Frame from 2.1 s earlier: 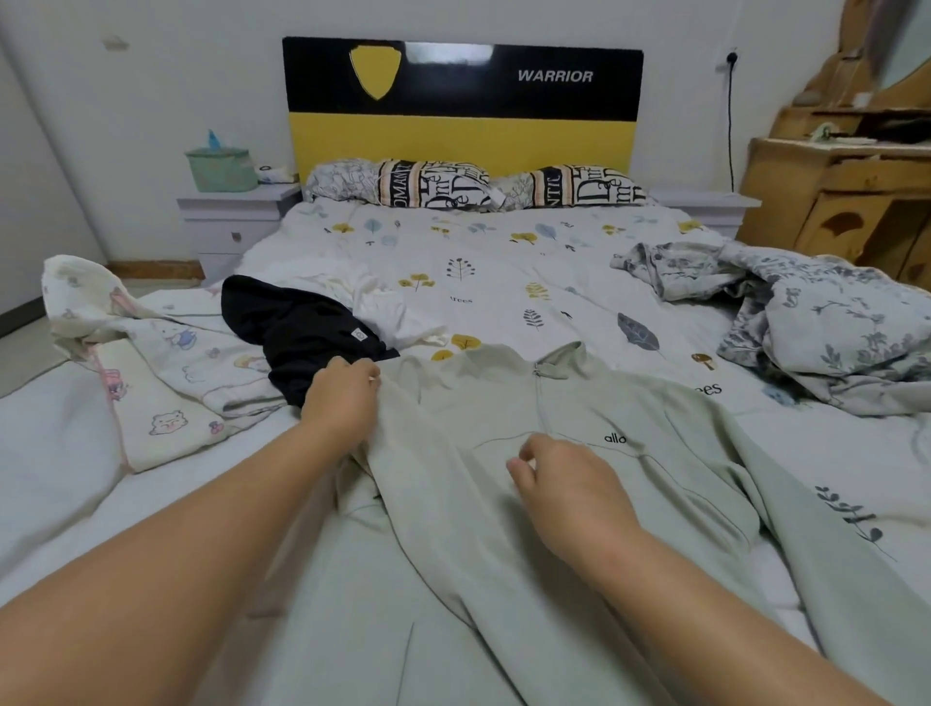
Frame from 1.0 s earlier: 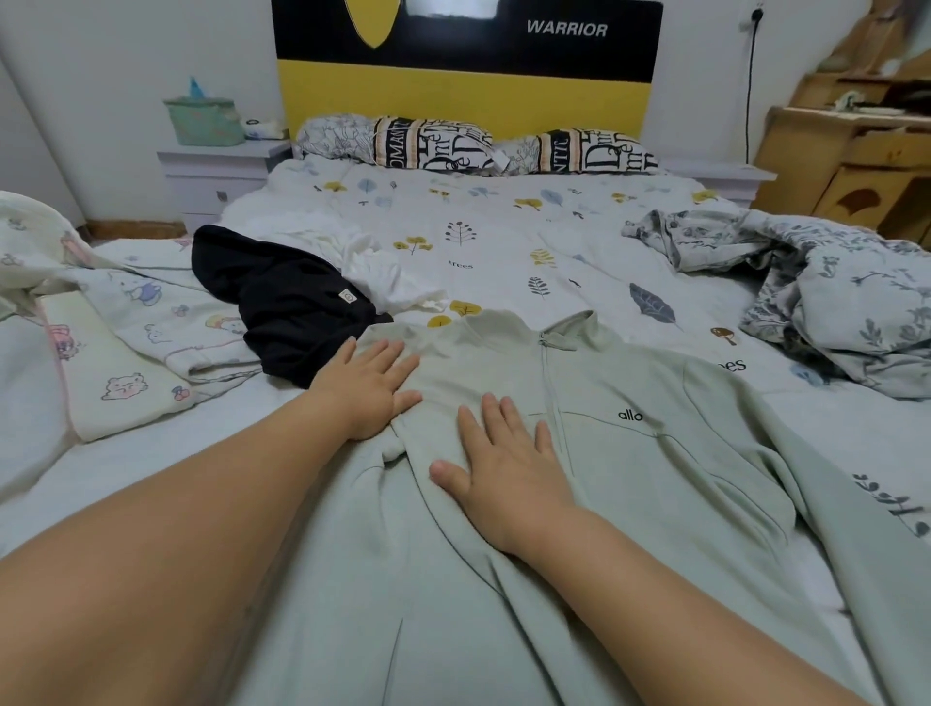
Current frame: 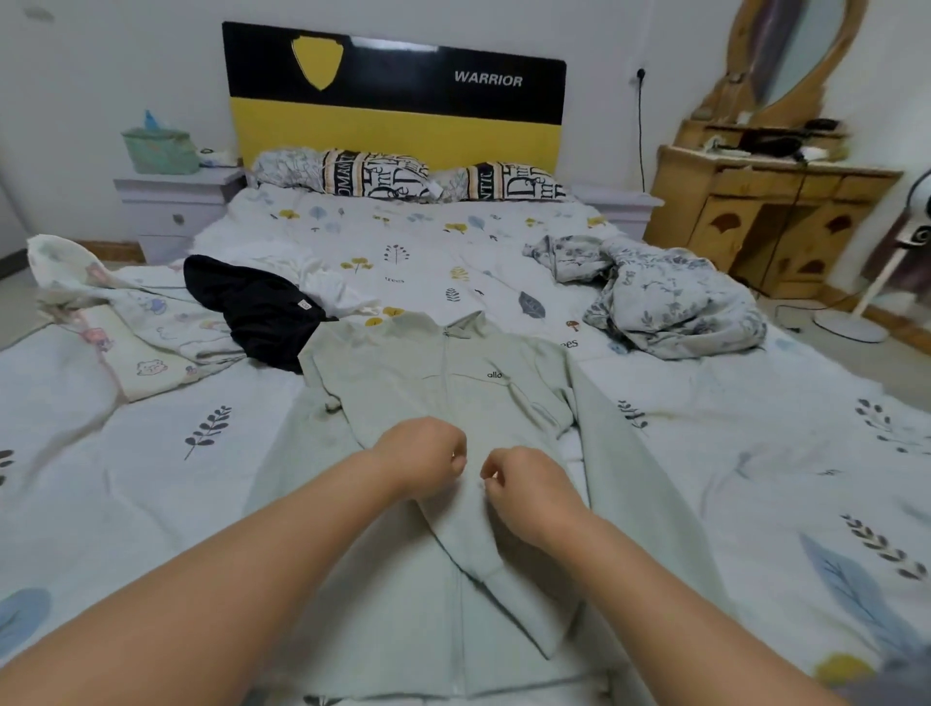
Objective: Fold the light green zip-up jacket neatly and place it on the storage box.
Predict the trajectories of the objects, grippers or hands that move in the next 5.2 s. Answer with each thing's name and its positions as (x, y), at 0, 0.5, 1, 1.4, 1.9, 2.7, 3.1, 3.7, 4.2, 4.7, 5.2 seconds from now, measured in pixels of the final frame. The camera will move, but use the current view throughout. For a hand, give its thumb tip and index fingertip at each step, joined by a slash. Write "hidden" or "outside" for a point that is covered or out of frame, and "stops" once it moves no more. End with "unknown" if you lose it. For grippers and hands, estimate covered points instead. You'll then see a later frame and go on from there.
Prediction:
light green zip-up jacket: (458, 502) (452, 470) (473, 453) (473, 474) (455, 476) (447, 460) (428, 455) (408, 461) (415, 452) (431, 444) (436, 442)
left hand: (461, 448)/(462, 449) (564, 482)/(565, 484) (612, 441)/(608, 478) (498, 353)/(525, 376) (487, 402)/(510, 368) (384, 451)/(392, 425) (358, 455)/(346, 467) (340, 467)/(341, 454) (340, 457)/(334, 451) (377, 403)/(382, 387) (405, 405)/(418, 392)
right hand: (493, 469)/(479, 467) (588, 543)/(620, 521) (616, 468)/(619, 479) (538, 400)/(527, 396) (522, 468)/(540, 446) (535, 377)/(522, 356) (516, 335)/(514, 338) (424, 416)/(395, 384) (352, 543)/(335, 534) (511, 342)/(502, 320) (459, 351)/(482, 329)

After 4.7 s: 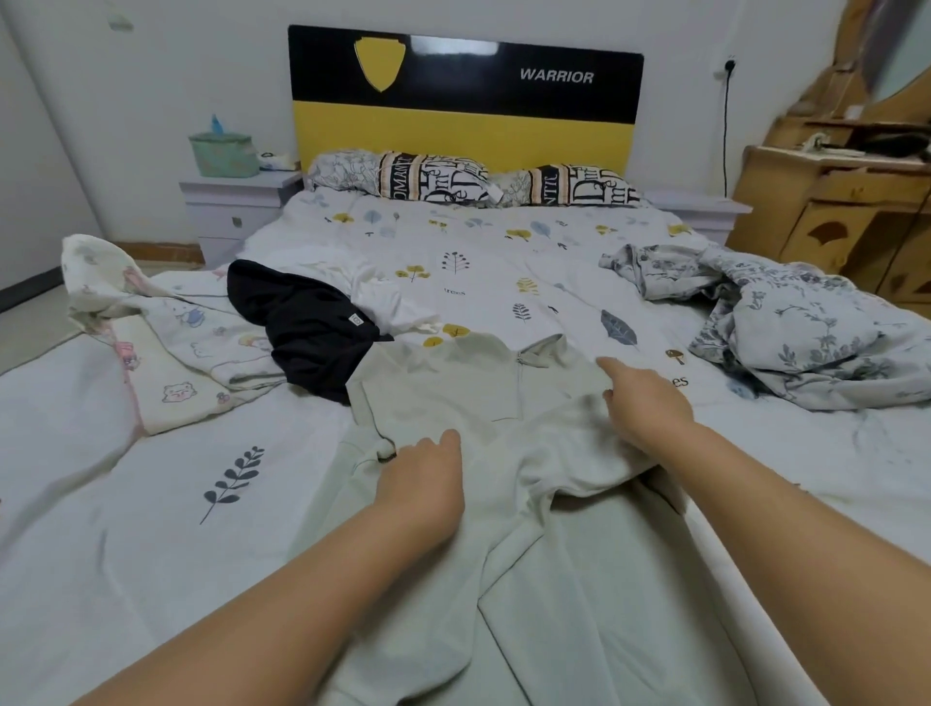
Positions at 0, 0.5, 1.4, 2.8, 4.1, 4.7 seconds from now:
light green zip-up jacket: (509, 517) (514, 510) (507, 568) (509, 590) (543, 601) (521, 474)
left hand: (443, 459)/(448, 435) (480, 467)/(494, 445) (364, 506)/(393, 504) outside/(403, 612) outside (351, 369)/(367, 372)
right hand: (616, 384)/(601, 352) (539, 387)/(568, 360) outside (604, 648)/(563, 602) outside (719, 417)/(698, 413)

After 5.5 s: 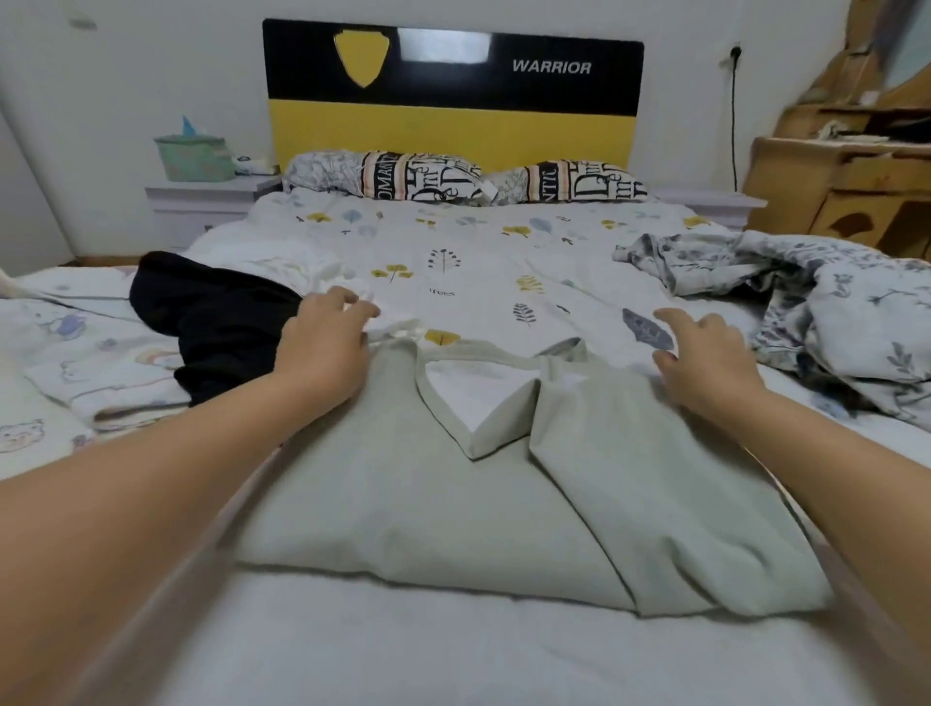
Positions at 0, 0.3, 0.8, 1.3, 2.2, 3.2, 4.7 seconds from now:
light green zip-up jacket: (516, 488) (508, 485) (509, 460) (511, 447) (513, 463) (546, 689) (366, 686)
left hand: (363, 330)/(370, 306) (414, 366)/(417, 375) (373, 288)/(339, 275) (415, 378)/(399, 347) (264, 507)/(235, 507) (213, 684)/(159, 564) (318, 501)/(283, 466)
right hand: (653, 348)/(658, 320) (629, 377)/(656, 392) (661, 339)/(676, 330) (612, 401)/(625, 371) (790, 512)/(825, 535) outside outside

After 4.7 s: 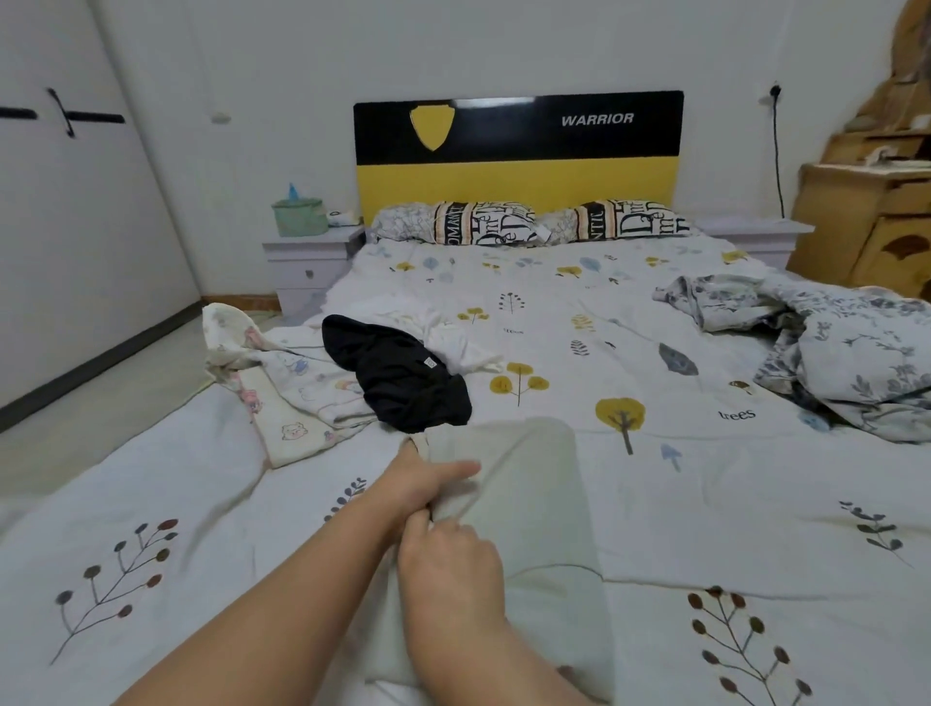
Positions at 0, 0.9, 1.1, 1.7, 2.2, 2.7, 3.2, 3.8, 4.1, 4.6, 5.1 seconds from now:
light green zip-up jacket: (516, 539) (475, 542) (486, 554) (485, 557) (468, 505) (517, 461) (496, 467) (501, 506) (479, 554) outside outside
left hand: (482, 461)/(453, 447) (486, 497)/(475, 460) (454, 490)/(432, 446) (433, 531)/(424, 465) (421, 490)/(429, 490) (496, 446)/(493, 407) (438, 431)/(410, 422) (469, 470)/(464, 485) (431, 509)/(423, 513) (136, 649)/(157, 661) outside
right hand: (423, 575)/(425, 603) (473, 526)/(493, 485) (551, 505)/(551, 484) (568, 557)/(544, 503) (540, 495)/(540, 499) (556, 424)/(589, 418) (534, 437)/(559, 456) (541, 478)/(551, 484) (539, 502)/(533, 513) (398, 589)/(389, 614) outside

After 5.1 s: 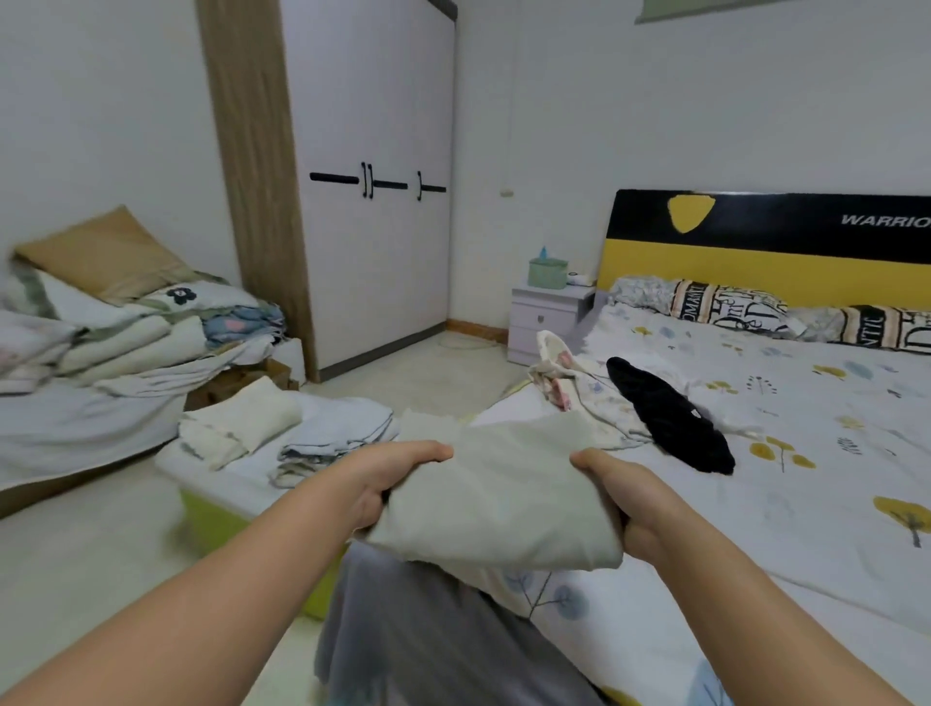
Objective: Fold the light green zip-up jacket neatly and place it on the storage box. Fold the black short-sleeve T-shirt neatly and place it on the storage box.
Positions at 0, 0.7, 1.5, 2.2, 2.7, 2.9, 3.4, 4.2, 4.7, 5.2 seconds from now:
light green zip-up jacket: (495, 495) (330, 435) (247, 373) (233, 401) (234, 406) (239, 400) (239, 400) (239, 400) (239, 400) hidden
left hand: (456, 454)/(459, 469) (293, 430)/(297, 432) (223, 379)/(228, 378) (215, 412)/(174, 411) (241, 411)/(230, 401) (217, 390)/(218, 392) (242, 426)/(236, 436) (373, 454)/(365, 460) (550, 499)/(544, 516) (771, 567)/(764, 581)
right hand: (564, 458)/(560, 472) (386, 417)/(381, 413) (284, 357)/(283, 357) (268, 377)/(279, 366) (240, 398)/(243, 388) (242, 370)/(241, 370) (254, 425)/(260, 427) (383, 469)/(393, 480) (632, 523)/(626, 526) (910, 593)/(889, 610)

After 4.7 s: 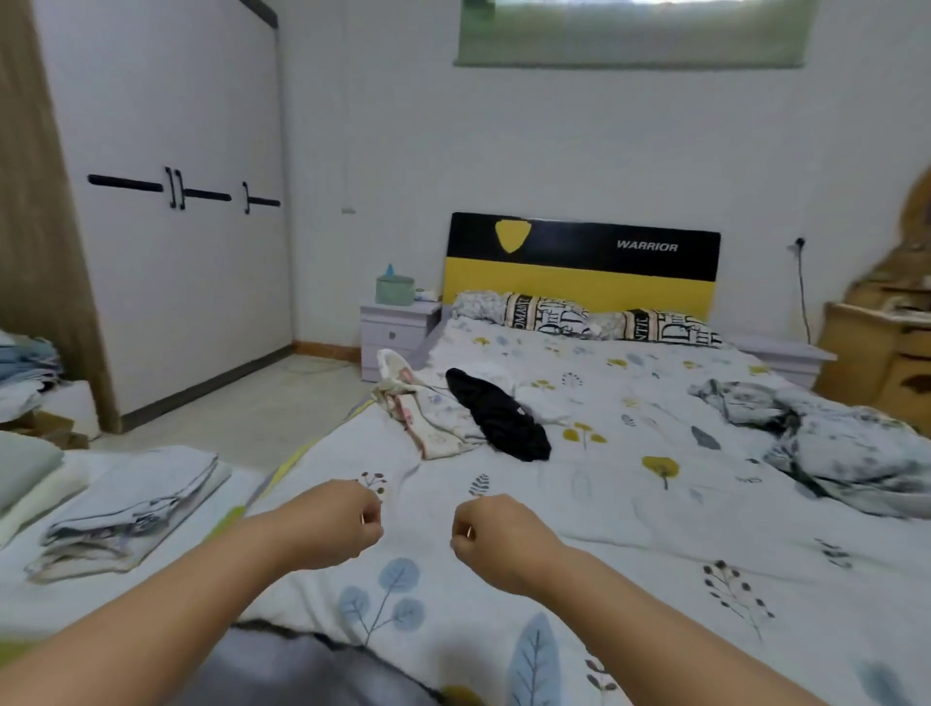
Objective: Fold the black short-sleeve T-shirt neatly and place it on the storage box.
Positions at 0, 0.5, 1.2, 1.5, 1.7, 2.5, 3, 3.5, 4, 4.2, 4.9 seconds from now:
black short-sleeve T-shirt: (502, 416) (502, 416) (502, 416) (502, 416) (504, 418) (587, 509) (634, 553) (595, 514) (624, 560) (609, 581) (644, 583)
left hand: (379, 520)/(372, 539) (563, 536)/(560, 550) (518, 447)/(524, 445) (505, 456)/(505, 430) (504, 465)/(506, 456) (579, 499)/(580, 497) (559, 510)/(560, 508) (479, 400)/(493, 400) (450, 497)/(442, 509) (496, 472)/(487, 477) (660, 518)/(658, 464)
right hand: (456, 525)/(453, 529) (652, 532)/(642, 548) (557, 447)/(550, 438) (521, 450)/(524, 424) (527, 456)/(526, 449) (639, 552)/(654, 541) (736, 563)/(739, 571) (763, 513)/(761, 519) (825, 597)/(843, 610) (742, 560)/(767, 553) (708, 513)/(714, 509)

